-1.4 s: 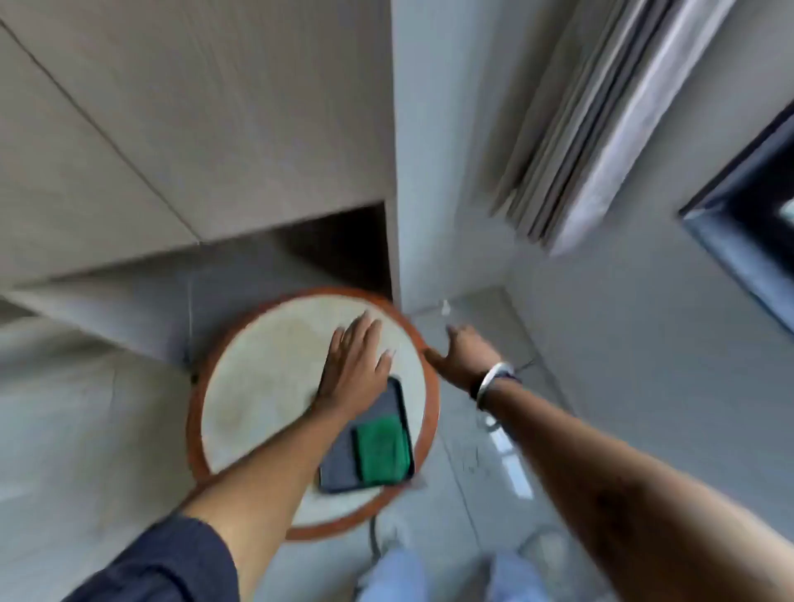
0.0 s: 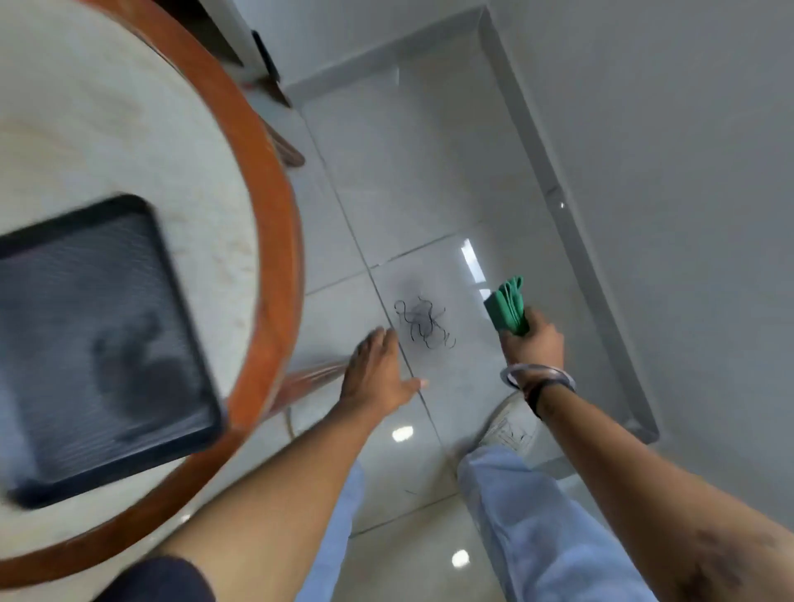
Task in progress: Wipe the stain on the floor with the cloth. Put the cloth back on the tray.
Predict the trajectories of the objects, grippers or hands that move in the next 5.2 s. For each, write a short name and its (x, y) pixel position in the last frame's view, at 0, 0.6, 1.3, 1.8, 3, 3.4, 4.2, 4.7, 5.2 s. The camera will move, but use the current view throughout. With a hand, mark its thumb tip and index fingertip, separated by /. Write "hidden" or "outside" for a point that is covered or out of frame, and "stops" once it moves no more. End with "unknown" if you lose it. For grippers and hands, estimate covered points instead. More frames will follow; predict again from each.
green cloth: (507, 307) (439, 333) (431, 355) (436, 349) (402, 298) (413, 305) (458, 349) (297, 336) (99, 398)
left hand: (427, 378)/(388, 326) (403, 357)/(378, 306) (399, 357)/(376, 306) (397, 358)/(375, 307) (399, 354)/(368, 308) (399, 356)/(368, 310) (410, 344)/(385, 326) (260, 335)/(255, 353) (72, 409)/(27, 466)
right hand: (513, 338)/(510, 328) (427, 372)/(435, 336) (439, 389)/(430, 360) (446, 388)/(434, 361) (402, 340)/(395, 315) (429, 335)/(406, 320) (456, 344)/(455, 343) (297, 359)/(301, 330) (122, 408)/(172, 411)

